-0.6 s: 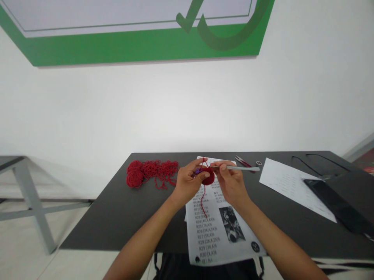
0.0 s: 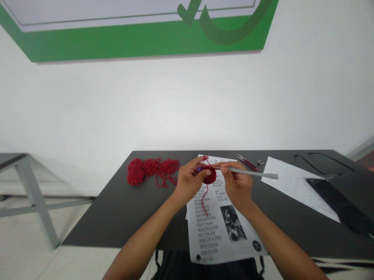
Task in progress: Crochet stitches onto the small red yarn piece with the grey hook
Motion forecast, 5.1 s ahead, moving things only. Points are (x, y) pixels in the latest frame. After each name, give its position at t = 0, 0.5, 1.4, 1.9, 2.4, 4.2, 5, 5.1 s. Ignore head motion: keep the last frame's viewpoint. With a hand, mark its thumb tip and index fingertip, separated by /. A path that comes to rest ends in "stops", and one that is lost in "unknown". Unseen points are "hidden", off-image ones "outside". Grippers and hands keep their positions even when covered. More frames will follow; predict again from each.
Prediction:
small red crochet piece: (209, 174) (209, 174) (210, 175) (209, 174) (208, 174) (200, 167) (209, 174) (210, 174)
grey crochet hook: (248, 172) (248, 180) (251, 180) (246, 190) (233, 196) hidden (237, 185) (238, 184)
left hand: (211, 170)/(208, 158) (211, 172)/(209, 159) (211, 172)/(210, 160) (208, 172)/(210, 161) (207, 172)/(210, 162) (199, 162)/(200, 158) (209, 169)/(205, 164) (209, 170)/(208, 164)
right hand: (221, 167)/(221, 168) (219, 171)/(217, 171) (222, 172)/(220, 171) (216, 177)/(214, 174) (211, 178)/(208, 175) unknown

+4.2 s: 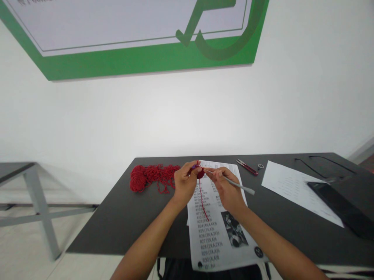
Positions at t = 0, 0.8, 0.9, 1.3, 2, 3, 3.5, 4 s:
small red crochet piece: (200, 173) (208, 179) (209, 179) (206, 185) (201, 185) (199, 182) (208, 180) (208, 181)
grey crochet hook: hidden (235, 190) (236, 188) (234, 185) (235, 185) (230, 178) (234, 174) (241, 174)
left hand: (199, 168)/(200, 164) (208, 174)/(204, 170) (208, 175)/(207, 169) (207, 178)/(203, 157) (201, 183)/(199, 154) (198, 178)/(202, 158) (211, 177)/(202, 155) (211, 179)/(202, 155)

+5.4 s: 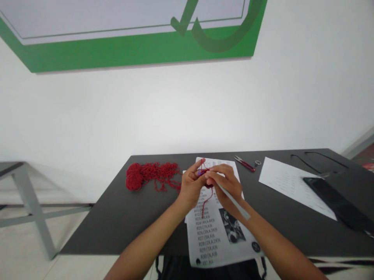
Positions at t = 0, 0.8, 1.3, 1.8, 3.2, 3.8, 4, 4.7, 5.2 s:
small red crochet piece: (207, 178) (198, 169) (206, 177) (202, 179) (194, 178) (207, 178) stops
grey crochet hook: (230, 197) (228, 190) (233, 182) (234, 184) (230, 179) (235, 171) (238, 170) (241, 181) (220, 201)
left hand: (211, 173)/(204, 159) (196, 166)/(191, 153) (204, 174)/(202, 161) (202, 171)/(201, 158) (190, 171)/(199, 160) (208, 177)/(204, 157) (208, 177)/(203, 157) (207, 175)/(203, 157) (208, 174)/(204, 160)
right hand: (210, 179)/(205, 175) (210, 178)/(207, 176) (211, 173)/(207, 173) (212, 178)/(205, 178) (218, 174)/(214, 179) (215, 168)/(213, 168) (219, 167)/(215, 170) (215, 176)/(212, 176) (209, 181)/(203, 175)

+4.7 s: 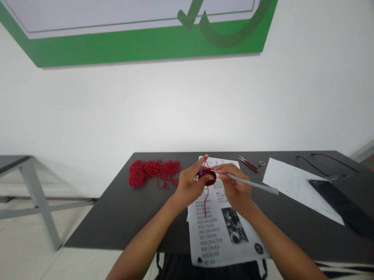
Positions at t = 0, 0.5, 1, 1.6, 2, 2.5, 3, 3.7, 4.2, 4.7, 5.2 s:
small red crochet piece: (210, 177) (210, 176) (202, 170) (205, 173) (209, 174) (205, 178) (202, 180) (206, 180) (211, 178) stops
grey crochet hook: (247, 181) (224, 201) (227, 189) (234, 173) (233, 186) (239, 181) (239, 186) (232, 173) (239, 171) (245, 172) (247, 178)
left hand: (210, 174)/(207, 156) (212, 173)/(208, 159) (202, 165)/(197, 153) (204, 168)/(201, 157) (207, 172)/(206, 161) (206, 170)/(204, 159) (203, 174)/(204, 160) (206, 175)/(207, 163) (211, 174)/(208, 161) stops
right hand: (219, 175)/(217, 174) (212, 179)/(207, 174) (209, 175)/(206, 175) (222, 166)/(217, 171) (213, 173)/(209, 172) (217, 176)/(211, 176) (216, 180)/(214, 181) (225, 168)/(221, 174) (221, 169)/(218, 167) (225, 168)/(220, 169) (220, 173)/(218, 174)

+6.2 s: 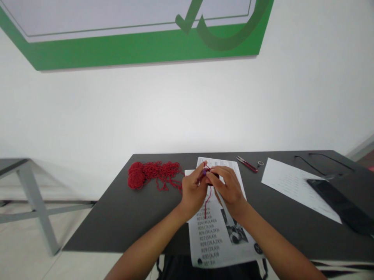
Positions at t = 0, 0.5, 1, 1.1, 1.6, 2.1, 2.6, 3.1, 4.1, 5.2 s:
small red crochet piece: (209, 177) (202, 172) (203, 173) (204, 174) (210, 177) (206, 179) (205, 183) (202, 181) (198, 179) (198, 179)
grey crochet hook: (223, 202) (227, 189) (234, 179) (231, 173) (236, 183) (236, 191) (237, 189) (236, 198) (236, 196) (232, 179)
left hand: (208, 174)/(208, 162) (202, 167)/(202, 159) (200, 167)/(201, 160) (202, 167)/(201, 161) (210, 175)/(209, 164) (205, 170)/(206, 164) (208, 178)/(206, 166) (204, 176)/(204, 165) (202, 178)/(203, 166) (197, 175)/(204, 170)
right hand: (211, 182)/(205, 175) (208, 177)/(205, 176) (217, 168)/(214, 172) (219, 166)/(217, 171) (214, 173)/(209, 173) (211, 179)/(206, 177) (213, 182)/(209, 182) (213, 184)/(209, 185) (213, 183)/(210, 183) (221, 174)/(217, 178)

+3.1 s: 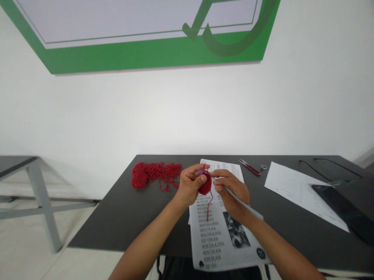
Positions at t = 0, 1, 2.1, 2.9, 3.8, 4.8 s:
grey crochet hook: (239, 201) (238, 198) (235, 181) (241, 176) (243, 188) hidden
right hand: (216, 186)/(211, 186) (216, 184)/(213, 185) (224, 176)/(220, 180) (221, 171)/(218, 173) (217, 179)/(214, 178) unknown

